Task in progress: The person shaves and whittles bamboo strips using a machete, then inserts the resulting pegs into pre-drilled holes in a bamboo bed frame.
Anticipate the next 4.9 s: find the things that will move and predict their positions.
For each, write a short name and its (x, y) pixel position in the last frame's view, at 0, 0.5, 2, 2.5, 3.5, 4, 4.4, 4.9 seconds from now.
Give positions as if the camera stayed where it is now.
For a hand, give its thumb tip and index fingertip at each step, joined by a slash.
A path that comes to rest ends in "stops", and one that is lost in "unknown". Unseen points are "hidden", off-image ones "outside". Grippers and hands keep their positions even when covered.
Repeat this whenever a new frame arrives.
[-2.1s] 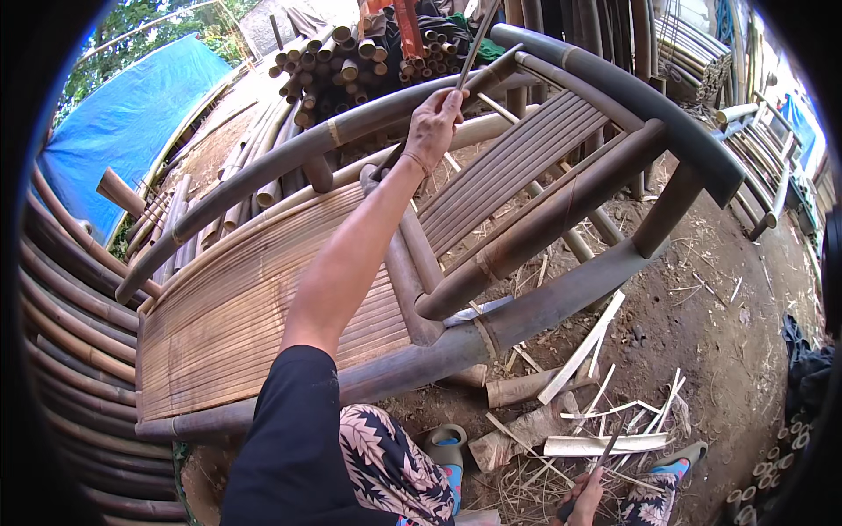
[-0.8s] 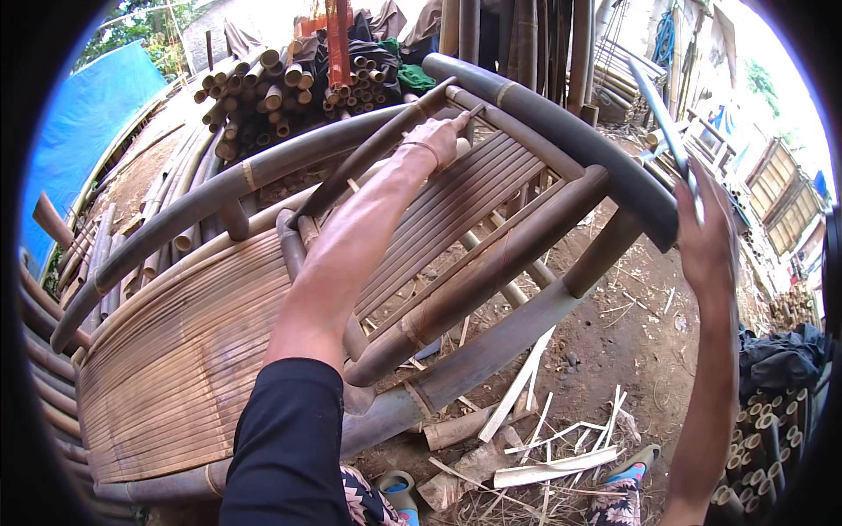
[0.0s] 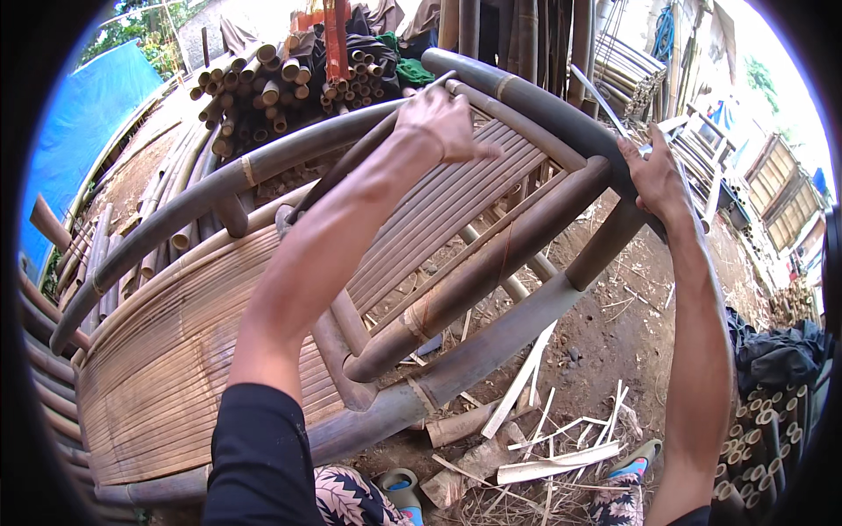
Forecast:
machete with wooden handle: (618, 129) (694, 443) (570, 480) (550, 510) (531, 515) (495, 494) (566, 522) outside
flat bamboo strip: hidden hidden (559, 431) (578, 522) (576, 514) (577, 508) (568, 513) outside
left hand: (497, 149)/(453, 94) (443, 207)/(398, 180) outside (587, 480)/(606, 463) (544, 525)/(577, 523) (570, 489)/(602, 480) (559, 511)/(573, 496) outside/(576, 524)
right hand: (623, 136)/(655, 130) (721, 426)/(691, 412) (553, 487)/(569, 461) (527, 525)/(548, 503) outside (490, 514)/(485, 520) outside outside

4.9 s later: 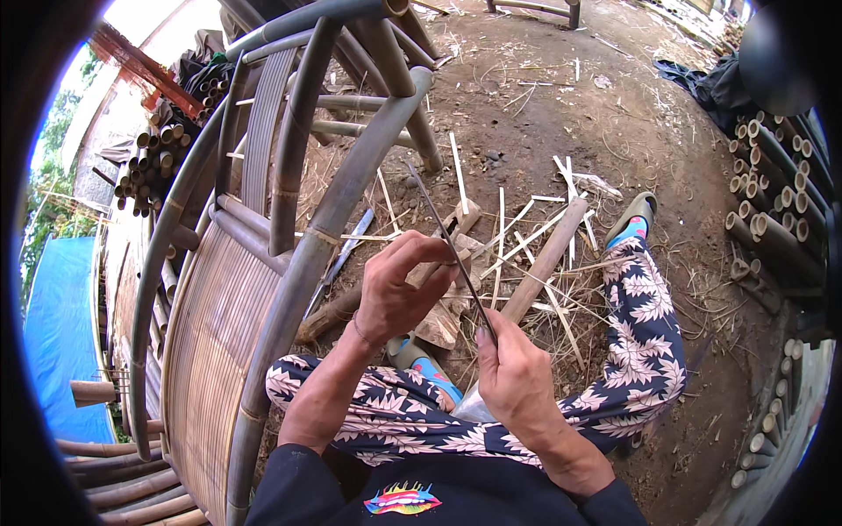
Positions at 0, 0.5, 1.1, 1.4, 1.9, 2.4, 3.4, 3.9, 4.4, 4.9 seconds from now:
machete with wooden handle: (471, 289) (489, 273) (518, 257) (496, 289) (571, 323) (508, 277) (537, 251) (484, 300) (632, 202) (552, 260)
flat bamboo strip: (447, 263) (453, 257) (478, 244) (500, 217) (430, 292) (457, 287) (481, 295) (489, 220) (480, 303) (456, 369)
left hand: (450, 268)/(450, 254) (415, 242)/(410, 205) (517, 183)/(484, 188) (513, 183)/(487, 187) (377, 336)/(377, 316) (431, 360)/(440, 363) (426, 397)/(433, 387) (462, 310)/(480, 297) (425, 407)/(440, 388) (482, 329)/(478, 296)
right hand: (482, 333)/(488, 314) (494, 316)/(498, 307) (512, 267)/(518, 277) (500, 308)/(506, 319) (562, 347)/(565, 347) (512, 305)/(531, 299) (549, 268)/(574, 264) (488, 323)/(521, 314) (628, 197)/(621, 230) (528, 255)/(525, 271)

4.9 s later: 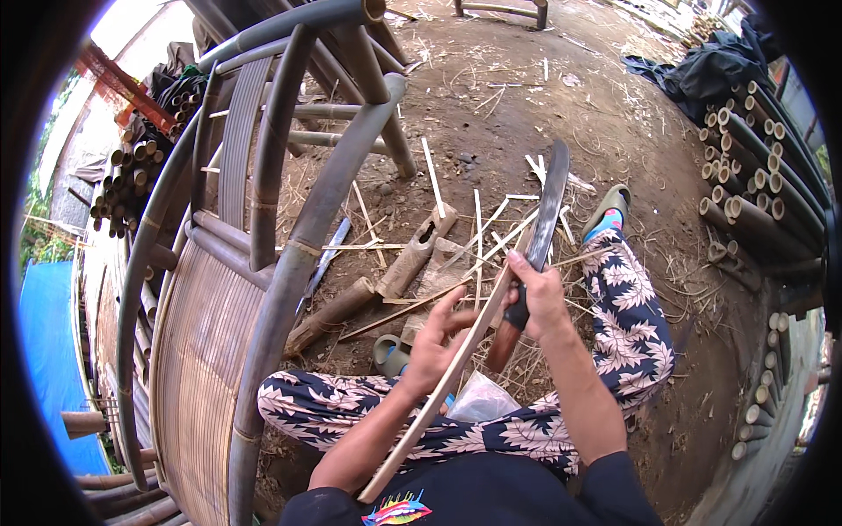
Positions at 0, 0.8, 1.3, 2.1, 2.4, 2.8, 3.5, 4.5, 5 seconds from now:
machete with wooden handle: (535, 256) (564, 226) (505, 244) (491, 259) (521, 291) (537, 308) (488, 348) (486, 311) (464, 285)
flat bamboo strip: (450, 371) (477, 307) (464, 313) (469, 270) (427, 253) (415, 265) (442, 325) (454, 264) (447, 259)
left hand: (472, 329)/(465, 297) (442, 386)/(444, 375) (454, 347)/(460, 321) (485, 268)/(481, 211) (423, 243)/(424, 211) (408, 243)/(406, 209) (455, 330)/(448, 308) (541, 165)/(516, 131) (451, 227)/(444, 281)
right hand: (512, 252)/(509, 269) (555, 214)/(574, 233) (510, 264)/(531, 273) (464, 302)/(460, 293) (513, 299)/(508, 295) (535, 317)/(526, 321) (503, 395)/(492, 380) (490, 341)/(492, 337) (483, 311)/(488, 313)

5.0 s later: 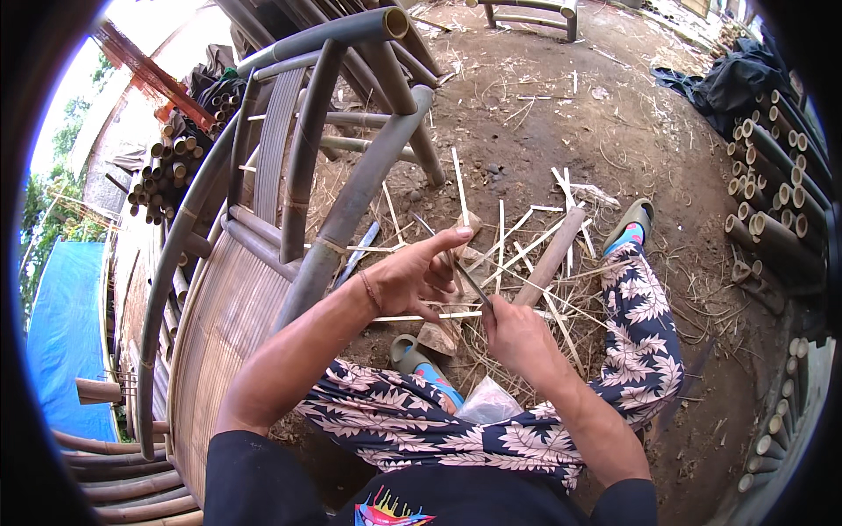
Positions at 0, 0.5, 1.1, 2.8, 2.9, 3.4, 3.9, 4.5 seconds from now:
machete with wooden handle: (474, 287) (498, 264) (454, 302) (420, 310) (465, 292) (437, 316) (485, 306) (467, 316)
flat bamboo strip: (457, 260) (480, 241) (448, 269) (441, 262) (445, 257) (439, 261) (444, 256) (450, 258)
left hand: (460, 230)/(455, 281) (477, 219)/(484, 247) (431, 268)/(430, 303) (379, 265)/(401, 311) (384, 263)/(403, 311) (372, 254)/(397, 302) (358, 255)/(391, 302) (365, 272)/(391, 318)
right hand: (489, 312)/(495, 314) (513, 288)/(521, 292) (472, 332)/(480, 331) (457, 319)/(463, 321) (472, 315)/(478, 321) (476, 326)/(481, 328) (498, 320)/(509, 330) (489, 326)/(498, 333)

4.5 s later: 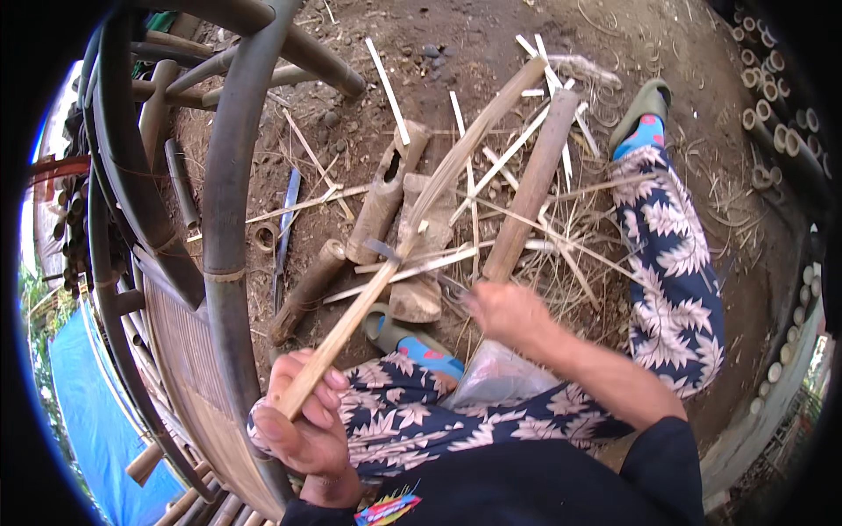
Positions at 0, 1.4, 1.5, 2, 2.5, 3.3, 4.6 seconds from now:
machete with wooden handle: (441, 281) (446, 320) (468, 281) (505, 235) (534, 179) (551, 206) (479, 187)
flat bamboo strip: (379, 283) (432, 286) (435, 312) (412, 347) (464, 360) (436, 401) (425, 393)
left hand: (242, 428)/(322, 426) (421, 397)/(425, 378) (422, 415)/(427, 394) (408, 432)/(418, 399) (431, 456)/(439, 421) (430, 426)/(454, 399) (412, 437)/(421, 402)
right hand: (473, 292)/(487, 295) (454, 349)/(496, 317) (471, 314)/(515, 290) (537, 289)/(561, 275) (560, 224)/(586, 225) (506, 248)/(513, 259) (508, 219)/(540, 212)

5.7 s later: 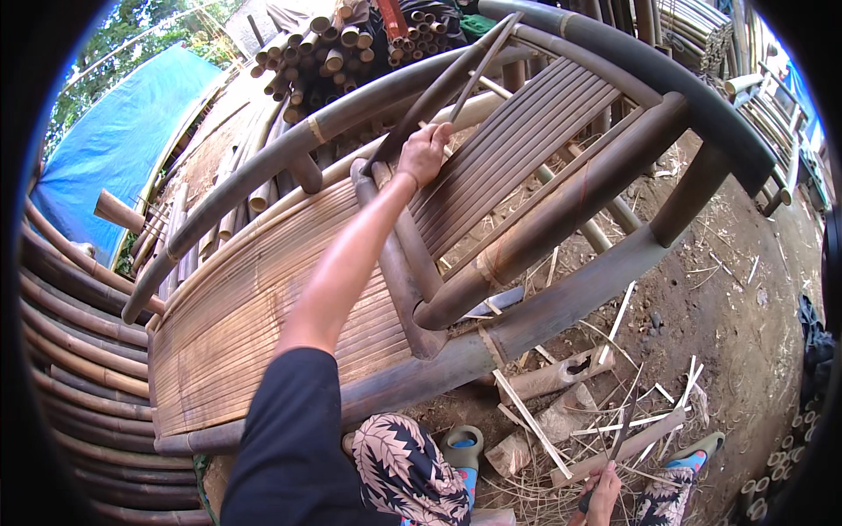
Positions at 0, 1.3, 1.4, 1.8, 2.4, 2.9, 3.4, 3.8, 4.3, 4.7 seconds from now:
machete with wooden handle: (614, 450) (642, 456) (642, 457) (637, 454) (638, 464) (639, 480) outside outside (593, 497) (685, 479)
flat bamboo strip: (463, 99) (505, 57) (508, 58) (515, 53) (524, 82) (497, 131) hidden hidden hidden hidden
thin split bamboo strip: hidden hidden hidden hidden hidden hidden hidden (558, 406) (597, 472) (596, 504)
left hand: (446, 121)/(436, 127) (493, 74)/(508, 56) (494, 75)/(510, 58) (529, 55)/(501, 45) (535, 52)/(524, 77) (514, 169)/(456, 148) (580, 370)/(602, 363) (542, 397)/(546, 392) (561, 500)/(562, 500) outside
right hand: (613, 463)/(593, 476) (633, 473)/(607, 478) (632, 474)/(609, 480) (626, 473)/(603, 479) (621, 482)/(604, 483) (621, 495)/(601, 494) outside/(611, 524) outside (585, 515)/(598, 512) (686, 480)/(668, 486)

